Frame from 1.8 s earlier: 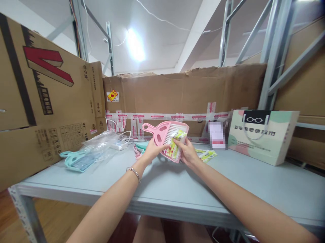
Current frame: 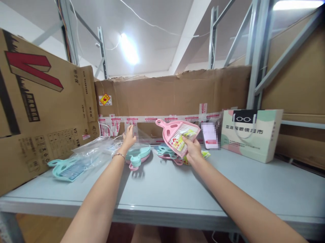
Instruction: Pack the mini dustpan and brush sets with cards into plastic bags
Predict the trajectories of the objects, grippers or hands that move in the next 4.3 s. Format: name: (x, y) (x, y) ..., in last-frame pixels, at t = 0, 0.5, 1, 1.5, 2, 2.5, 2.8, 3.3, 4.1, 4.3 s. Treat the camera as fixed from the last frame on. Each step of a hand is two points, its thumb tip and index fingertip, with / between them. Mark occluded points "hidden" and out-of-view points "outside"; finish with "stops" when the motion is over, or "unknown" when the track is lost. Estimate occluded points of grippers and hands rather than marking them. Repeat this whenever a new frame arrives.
pink dustpan and brush set with card: (179, 135) (184, 131) (202, 127) (199, 128) (197, 128) (197, 128) (199, 128) (195, 129) (167, 144) (162, 148)
clear plastic bag: (130, 135) (138, 122) (182, 155) (170, 152) (180, 181) (180, 180) (153, 147) (151, 168) (148, 143) (154, 146)
left hand: (135, 135)/(135, 125) (124, 108)/(122, 98) (180, 129)/(179, 132) (163, 147)/(164, 148) (177, 187)/(172, 175) (195, 222)/(190, 195) (144, 147)/(139, 144) (142, 153)/(142, 156) (150, 141)/(149, 145) (158, 142)/(157, 144)
right hand: (181, 136)/(187, 134) (187, 132)/(193, 130) (201, 131)/(208, 131) (199, 131)/(205, 130) (197, 131)/(203, 131) (197, 131)/(203, 130) (199, 131)/(205, 130) (196, 132)/(202, 130) (168, 143)/(171, 139) (163, 148)/(165, 142)

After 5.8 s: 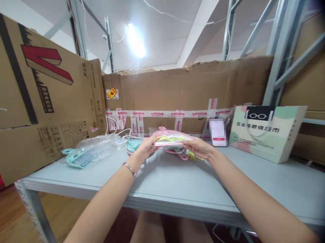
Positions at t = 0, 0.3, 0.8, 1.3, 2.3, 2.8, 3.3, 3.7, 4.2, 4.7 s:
pink dustpan and brush set with card: (169, 138) (171, 133) (173, 131) (171, 127) (178, 129) (241, 158) (245, 163) stops
clear plastic bag: (168, 137) (171, 134) (173, 132) (171, 129) (179, 129) (241, 159) (247, 166) stops
teal mini dustpan: (134, 144) (134, 144) (134, 144) (134, 144) (134, 144) (142, 144) (143, 145) (144, 125) (159, 146) (162, 155)
teal mini brush: (174, 148) (174, 148) (174, 148) (174, 148) (174, 148) (174, 148) (174, 148) (163, 143) (197, 132) (207, 148)
right hand: (182, 141)/(179, 137) (182, 139)/(181, 138) (183, 136)/(183, 136) (179, 135)/(185, 128) (192, 128)/(193, 132) (254, 153)/(265, 158) (198, 136)/(197, 133) (167, 144)/(166, 144) (200, 110)/(205, 115) (201, 112)/(209, 121)

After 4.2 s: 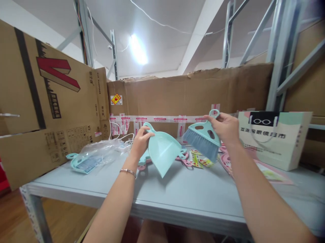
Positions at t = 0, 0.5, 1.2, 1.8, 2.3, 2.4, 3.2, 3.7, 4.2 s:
teal mini dustpan: (164, 151) (167, 160) (176, 171) (174, 172) (176, 171) (175, 170) (168, 155) (170, 155) (167, 152)
teal mini brush: (203, 138) (215, 155) (176, 166) (178, 165) (175, 169) (175, 168) (169, 153) (172, 154) (166, 151)
colorful label card: (204, 161) (204, 161) (204, 161) (204, 161) (204, 161) (204, 161) (202, 157) (201, 156) (174, 159)
left hand: (150, 135)/(156, 136) (157, 142)/(161, 144) (164, 139)/(162, 136) (172, 147)/(170, 152) (170, 149)/(168, 153) (170, 149)/(168, 153) (165, 144)/(163, 143) (167, 147)/(164, 147) (166, 144)/(165, 144)
right hand: (204, 115)/(209, 120) (205, 118)/(213, 126) (167, 137)/(172, 141) (166, 140)/(172, 141) (167, 148)/(169, 149) (166, 147)/(169, 149) unknown

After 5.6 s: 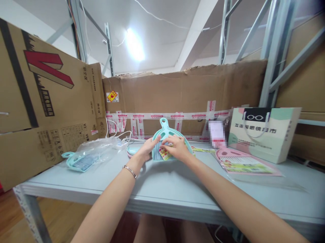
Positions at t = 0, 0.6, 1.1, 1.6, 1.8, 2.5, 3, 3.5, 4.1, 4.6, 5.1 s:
teal mini dustpan: (170, 144) (166, 135) (168, 134) (171, 134) (172, 132) (179, 130) (179, 131) (188, 133) (181, 134) (186, 138) (189, 136)
teal mini brush: (169, 142) (165, 133) (167, 131) (170, 132) (171, 130) (178, 127) (178, 128) (187, 131) (181, 133) (186, 136) (187, 137)
colorful label card: (170, 153) (170, 139) (172, 137) (176, 135) (178, 133) (185, 129) (186, 130) (200, 137) (192, 140) (196, 145) (200, 144)
clear plastic bag: (101, 148) (101, 148) (101, 148) (105, 148) (109, 146) (138, 152) (145, 156) (134, 136) (139, 131) (149, 137) (155, 140)
left hand: (163, 137)/(165, 140) (164, 141)/(160, 132) (163, 135)/(160, 131) (105, 147)/(106, 147) (119, 133)/(117, 137) (135, 133)/(130, 141) (153, 154)/(154, 152) (135, 127)/(135, 132) (143, 117)/(142, 120) (153, 125)/(155, 128) (157, 127)/(165, 127)
right hand: (161, 145)/(163, 147) (182, 126)/(186, 125) (171, 136)/(174, 133) (175, 134)/(178, 130) (177, 133)/(178, 129) (183, 129)/(183, 125) (184, 129)/(184, 125) (194, 129)/(192, 128) (188, 138)/(188, 134) (193, 140)/(193, 135) (195, 147)/(195, 143)

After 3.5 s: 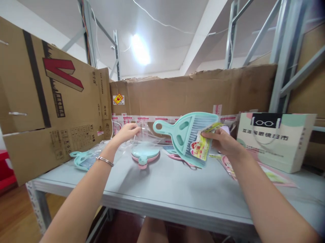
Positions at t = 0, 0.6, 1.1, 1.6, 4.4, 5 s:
teal mini dustpan: (193, 137) (186, 138) (191, 142) (194, 140) (229, 211) (209, 204)
teal mini brush: (192, 135) (186, 137) (191, 140) (192, 142) (227, 204) (210, 191)
colorful label card: (205, 142) (196, 144) (201, 150) (204, 149) (248, 224) (218, 209)
clear plastic bag: (140, 138) (145, 134) (155, 141) (160, 143) (185, 155) (193, 158)
left hand: (140, 129)/(139, 134) (148, 120)/(147, 123) (158, 128)/(160, 131) (162, 130)/(169, 130) (182, 164)/(182, 168) (193, 178)/(195, 184)
right hand: (199, 134)/(197, 132) (193, 143)/(193, 138) (198, 144)/(197, 139) (200, 151)/(200, 147) (239, 207)/(231, 202) (214, 199)/(212, 187)

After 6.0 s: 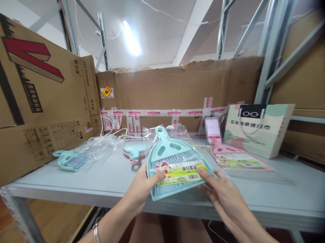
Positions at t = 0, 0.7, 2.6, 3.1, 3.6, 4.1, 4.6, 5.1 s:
teal mini dustpan: (175, 165) (170, 165) hidden (236, 156) stops
teal mini brush: (174, 159) (170, 161) hidden (235, 152) stops
colorful label card: (180, 173) (171, 165) hidden (238, 159) stops
clear plastic bag: (172, 157) (170, 163) hidden (238, 160) stops
teal mini dustpan: (135, 147) (135, 147) (135, 147) (142, 147) (143, 138) (168, 150) (141, 127) (141, 127)
teal mini brush: (169, 144) (169, 144) (169, 144) (169, 144) (169, 144) (168, 144) (167, 145) (187, 126)
left hand: (169, 171)/(163, 159) (160, 173)/(157, 170) (148, 163)/(148, 161) (139, 152)/(136, 156) (127, 135)/(133, 138) (152, 129)/(156, 126) (131, 128)/(129, 127) (130, 128)/(131, 124)
right hand: (195, 168)/(199, 162) (188, 171)/(190, 163) unknown

